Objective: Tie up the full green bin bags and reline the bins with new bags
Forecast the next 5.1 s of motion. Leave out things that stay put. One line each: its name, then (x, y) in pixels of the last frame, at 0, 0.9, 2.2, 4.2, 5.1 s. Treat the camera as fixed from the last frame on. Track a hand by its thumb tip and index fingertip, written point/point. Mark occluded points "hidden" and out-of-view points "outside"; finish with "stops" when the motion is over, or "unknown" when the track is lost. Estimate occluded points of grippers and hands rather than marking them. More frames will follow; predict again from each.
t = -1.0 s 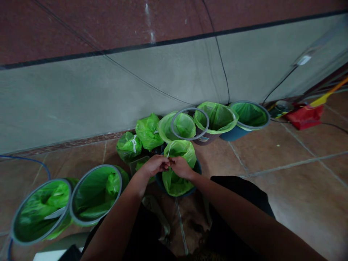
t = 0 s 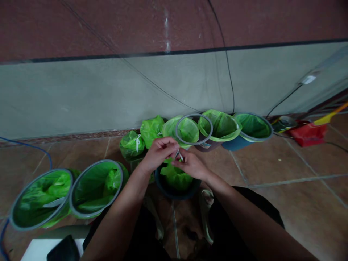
left hand: (181, 145)/(177, 150) (180, 166)/(183, 154) (173, 152)/(174, 154) (181, 166)/(182, 165) (180, 160)/(184, 160)
right hand: (172, 161)/(172, 157) (187, 143)/(184, 149) (195, 177)/(200, 175) (184, 160)/(185, 168) (179, 165)/(178, 164)

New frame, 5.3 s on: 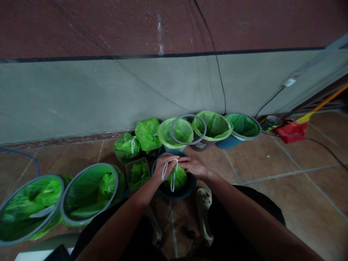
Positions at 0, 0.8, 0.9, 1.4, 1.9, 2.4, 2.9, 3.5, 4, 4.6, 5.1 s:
left hand: (177, 160)/(180, 159) (179, 161)/(177, 170) (180, 162)/(178, 170) (177, 162)/(176, 169) (174, 161)/(170, 169) (172, 156)/(170, 164) (175, 156)/(173, 163) (177, 161)/(174, 162) (178, 161)/(176, 162) (178, 164)/(174, 163) (176, 164)/(174, 161)
right hand: (176, 165)/(174, 165) (180, 153)/(185, 163) (180, 153)/(185, 163) (176, 158)/(181, 165) (182, 163)/(182, 165) (184, 165)/(185, 167) (184, 162)/(183, 165) (186, 152)/(182, 145) (179, 162)/(176, 163) (176, 164)/(177, 166) (178, 165)/(176, 166)

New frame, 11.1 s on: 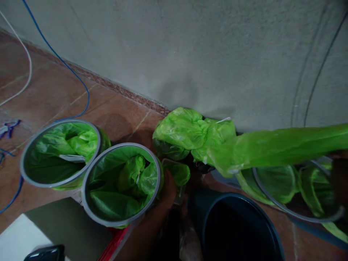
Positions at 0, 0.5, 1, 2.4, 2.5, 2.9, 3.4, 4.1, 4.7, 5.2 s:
empty green bin bag: hidden hidden hidden hidden (319, 229) (298, 254) outside hidden hidden hidden

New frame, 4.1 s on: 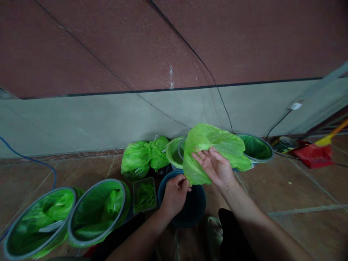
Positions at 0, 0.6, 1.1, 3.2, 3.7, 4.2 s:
empty green bin bag: (212, 149) (209, 168) (212, 176) hidden (165, 182) (170, 197)
left hand: (189, 180)/(192, 185) (155, 167)/(157, 170) (153, 162)/(162, 168) unknown
right hand: (208, 150)/(211, 149) (261, 140)/(261, 146) (177, 201)/(178, 204) unknown

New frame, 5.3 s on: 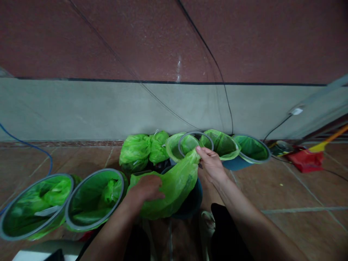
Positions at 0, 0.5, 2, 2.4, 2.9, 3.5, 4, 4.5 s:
empty green bin bag: (170, 188) (167, 191) (166, 186) (168, 185) (168, 192) (164, 183) (163, 173) (166, 177)
left hand: (163, 194)/(162, 189) (179, 160)/(181, 157) (164, 153)/(164, 157) (152, 150)/(152, 154) (162, 159)/(163, 142) (151, 157)/(158, 155) (137, 150)/(140, 148) (146, 153)/(147, 146)
right hand: (196, 147)/(196, 156) (181, 162)/(180, 163) (173, 171)/(171, 158) (174, 173)/(183, 175) (177, 169)/(183, 175) (181, 184)/(183, 181) (196, 157)/(195, 147) (192, 151)/(193, 153)

